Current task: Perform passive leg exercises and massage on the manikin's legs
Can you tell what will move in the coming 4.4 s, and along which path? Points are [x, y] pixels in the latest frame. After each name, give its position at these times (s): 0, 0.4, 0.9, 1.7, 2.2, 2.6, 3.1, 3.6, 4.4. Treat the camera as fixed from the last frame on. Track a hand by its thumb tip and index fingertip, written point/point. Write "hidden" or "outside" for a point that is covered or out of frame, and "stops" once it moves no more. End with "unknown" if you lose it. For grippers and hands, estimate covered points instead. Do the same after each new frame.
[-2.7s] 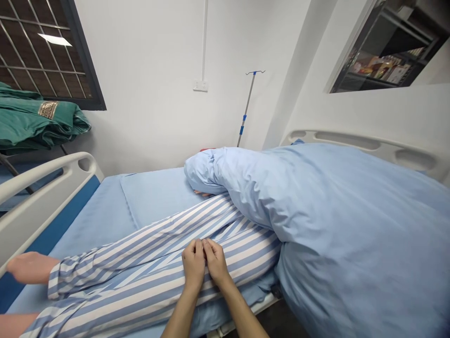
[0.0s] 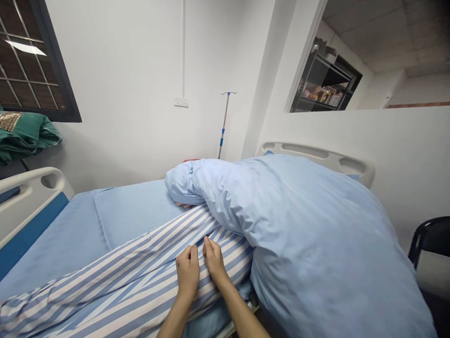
left hand: [195, 244]/[196, 260] [203, 246]/[208, 255] [202, 246]/[206, 253] [213, 252]/[214, 264] [211, 255]/[215, 266] [200, 262]/[200, 273] [49, 322]/outside [50, 330]/outside [43, 324]/[48, 334]
right hand: [207, 236]/[206, 252] [210, 237]/[210, 250] [207, 236]/[209, 250] [217, 237]/[218, 250] [219, 223]/[223, 236] [216, 234]/[219, 244] [214, 236]/[218, 245] [195, 238]/[202, 244] [44, 314]/[42, 337]

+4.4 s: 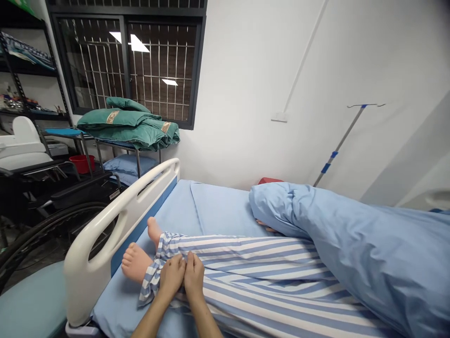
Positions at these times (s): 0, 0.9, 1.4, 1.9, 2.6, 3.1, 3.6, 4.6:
left hand: [183, 257]/[183, 265] [189, 260]/[192, 266] [193, 257]/[192, 268] [197, 261]/[198, 268] [198, 263]/[199, 270] [207, 248]/[204, 261] [205, 257]/[208, 268] [222, 253]/[218, 266]
right hand: [189, 252]/[186, 265] [190, 250]/[190, 266] [196, 256]/[193, 268] [199, 257]/[197, 269] [204, 260]/[202, 273] [211, 257]/[207, 269] [210, 255]/[208, 268] [223, 258]/[218, 270]

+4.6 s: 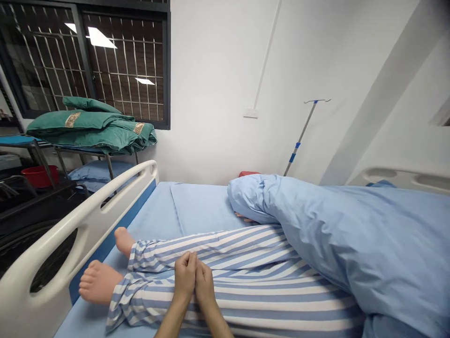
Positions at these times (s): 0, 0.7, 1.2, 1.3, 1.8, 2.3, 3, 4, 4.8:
left hand: [195, 253]/[191, 268] [194, 261]/[198, 274] [199, 260]/[201, 272] [201, 253]/[201, 268] [205, 265]/[208, 276] [205, 265]/[207, 280] [210, 251]/[208, 267] [215, 267]/[217, 281] [221, 266]/[224, 278]
right hand: [197, 259]/[192, 272] [199, 251]/[202, 268] [204, 262]/[201, 275] [206, 261]/[202, 274] [208, 260]/[207, 274] [212, 256]/[213, 272] [217, 260]/[215, 275] [219, 265]/[218, 279] [225, 261]/[223, 273]

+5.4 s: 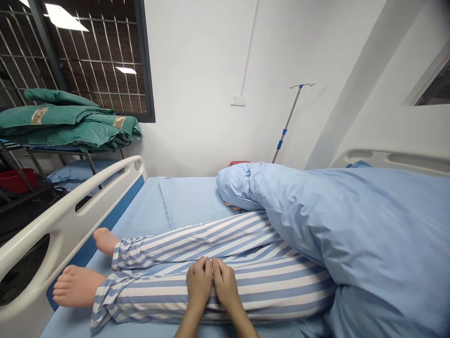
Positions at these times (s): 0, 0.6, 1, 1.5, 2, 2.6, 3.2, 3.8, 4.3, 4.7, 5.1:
left hand: [208, 259]/[210, 271] [219, 249]/[218, 264] [217, 258]/[221, 269] [221, 261]/[223, 274] [234, 247]/[233, 263] [232, 256]/[236, 267] [235, 259]/[238, 271] [245, 254]/[246, 268] [247, 261]/[249, 277] [261, 253]/[259, 268] [262, 258]/[266, 272]
right hand: [214, 261]/[213, 274] [224, 254]/[222, 267] [223, 254]/[222, 267] [228, 256]/[230, 272] [238, 252]/[236, 266] [239, 250]/[241, 265] [242, 254]/[243, 269] [251, 252]/[253, 268] [259, 252]/[265, 269] [266, 257]/[265, 271] [269, 252]/[274, 268]

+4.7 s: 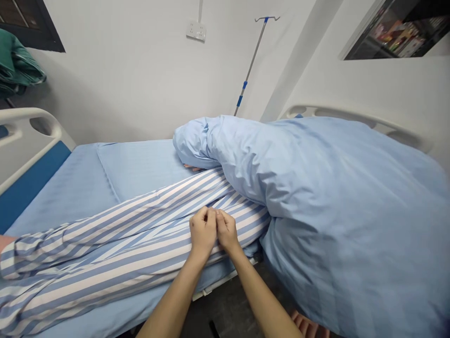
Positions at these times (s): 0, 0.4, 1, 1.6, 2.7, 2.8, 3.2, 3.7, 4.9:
left hand: [212, 209]/[209, 225] [214, 212]/[217, 224] [223, 204]/[225, 217] [224, 207]/[226, 219] [197, 223]/[197, 238] [147, 237]/[144, 254] [60, 266]/[62, 276] [61, 267]/[69, 270] [35, 251]/[46, 264]
right hand: [217, 211]/[216, 224] [220, 206]/[224, 220] [229, 206]/[228, 217] [230, 205]/[233, 217] [238, 201]/[243, 213] [238, 202]/[241, 212] [237, 201]/[239, 210] [208, 204]/[214, 214] [50, 258]/[48, 275]

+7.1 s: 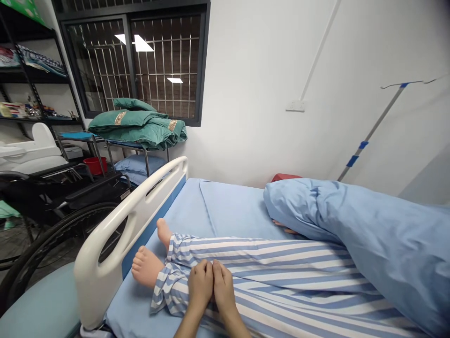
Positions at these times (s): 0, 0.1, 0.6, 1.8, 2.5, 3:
left hand: [209, 263]/[212, 273] [209, 264]/[212, 274] [213, 266]/[213, 278] [222, 265]/[222, 279] [230, 263]/[230, 276] [234, 270]/[237, 281]
right hand: [214, 261]/[212, 275] [217, 262]/[217, 277] [219, 268]/[216, 283] [229, 265]/[227, 280] [239, 268]/[238, 283] [242, 279]/[249, 302]

